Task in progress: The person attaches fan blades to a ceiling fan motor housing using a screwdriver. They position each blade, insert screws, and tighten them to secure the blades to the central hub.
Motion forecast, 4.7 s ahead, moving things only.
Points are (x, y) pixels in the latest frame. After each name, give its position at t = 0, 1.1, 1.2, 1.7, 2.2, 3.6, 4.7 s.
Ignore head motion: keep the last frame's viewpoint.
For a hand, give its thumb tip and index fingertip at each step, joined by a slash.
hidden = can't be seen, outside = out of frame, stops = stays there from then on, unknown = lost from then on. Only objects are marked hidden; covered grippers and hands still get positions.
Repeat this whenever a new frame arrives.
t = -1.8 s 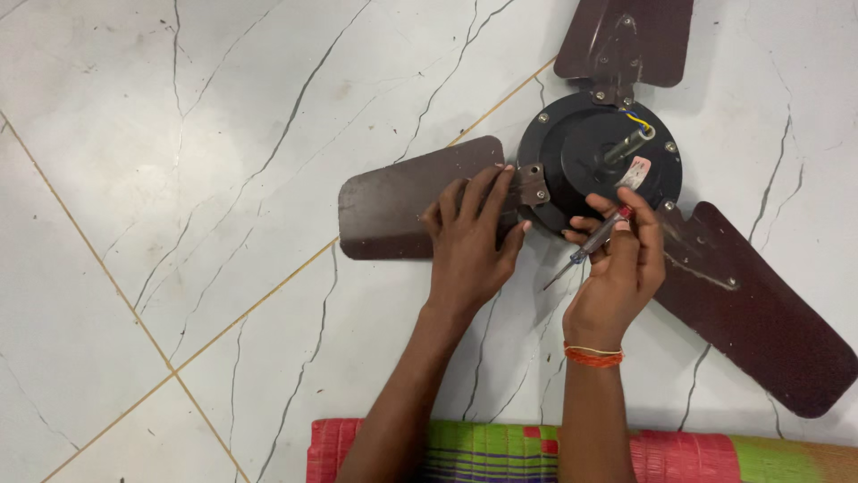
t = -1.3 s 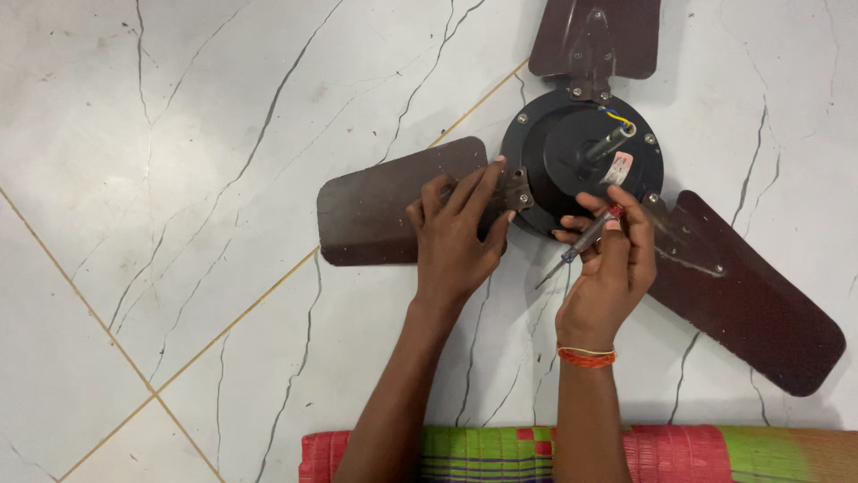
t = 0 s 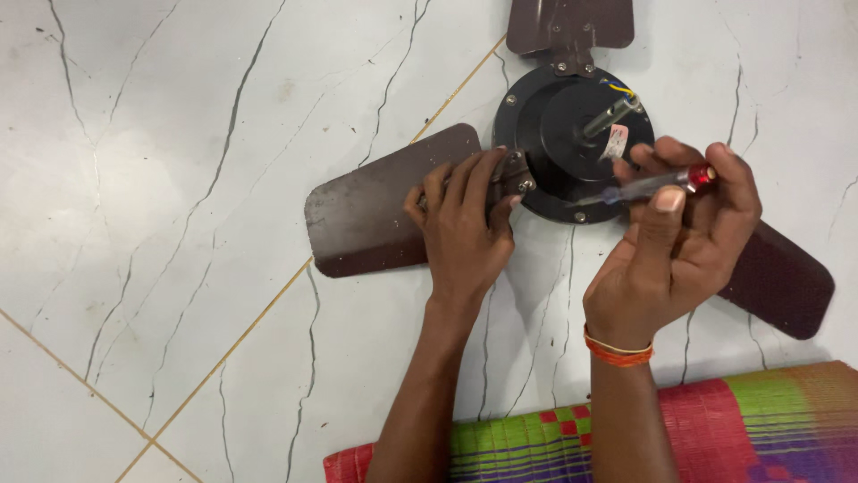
clear screwdriver with red cap: (646, 188) (595, 193) (593, 193) (610, 189) (615, 188) (598, 191) (600, 189)
left hand: (515, 193)/(498, 153) (511, 198)/(505, 163) (513, 197)/(505, 163) (516, 193)/(505, 164) (517, 196)/(515, 169) stops
right hand: (674, 188)/(708, 159) (623, 197)/(659, 180) (616, 194)/(653, 180) (636, 192)/(678, 179) (647, 186)/(687, 174) (608, 188)/(654, 176) (615, 184)/(661, 172)

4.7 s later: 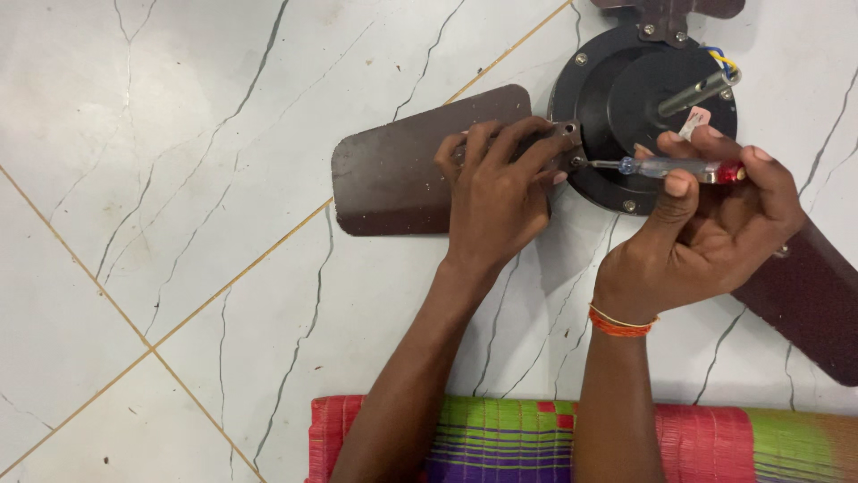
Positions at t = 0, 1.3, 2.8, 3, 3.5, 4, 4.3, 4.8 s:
clear screwdriver with red cap: (665, 168) (682, 156) (694, 193) (684, 178) (701, 169) (701, 169) (746, 178) (728, 145)
brown fan blade: (430, 165) (447, 159) (437, 141) (435, 140) stops
black ceiling fan motor with two blades: (642, 119) (642, 119) (659, 112) (653, 109) (649, 102) stops
left hand: (555, 171)/(567, 141) (515, 256)/(518, 99) (483, 235)/(511, 91) (484, 227)/(509, 87) (475, 230)/(520, 105) (473, 228)/(522, 110) (473, 225)/(519, 108) (475, 221)/(521, 107)
right hand: (686, 164)/(745, 158) (696, 151)/(757, 143) (724, 153)/(748, 120) (667, 146)/(683, 122) (693, 132)/(696, 117) (691, 130)/(694, 115) (740, 136)/(737, 126) (786, 166)/(815, 152)

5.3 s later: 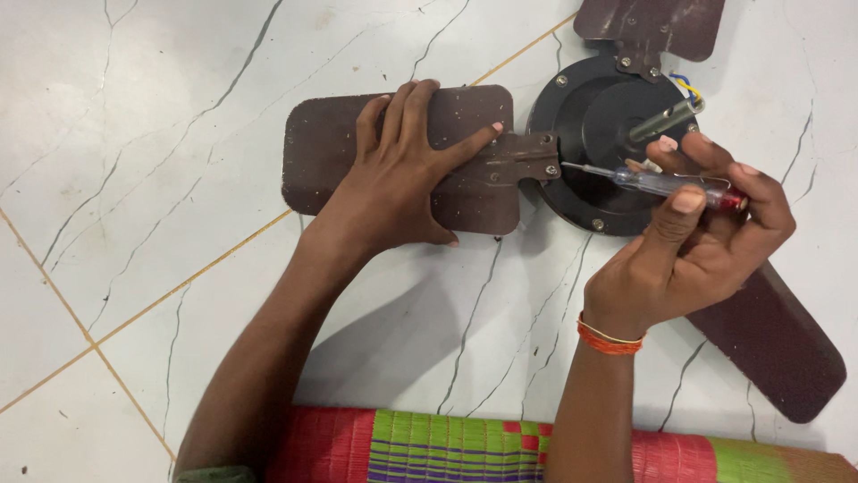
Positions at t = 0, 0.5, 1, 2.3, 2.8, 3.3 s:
clear screwdriver with red cap: (657, 184) (637, 180) (632, 181) (624, 172) (633, 164) (627, 170)
right hand: (691, 192)/(733, 180) (659, 180)/(699, 168) (649, 176)/(690, 158) (643, 171)/(691, 141) (658, 171)/(697, 139) (651, 175)/(696, 172)

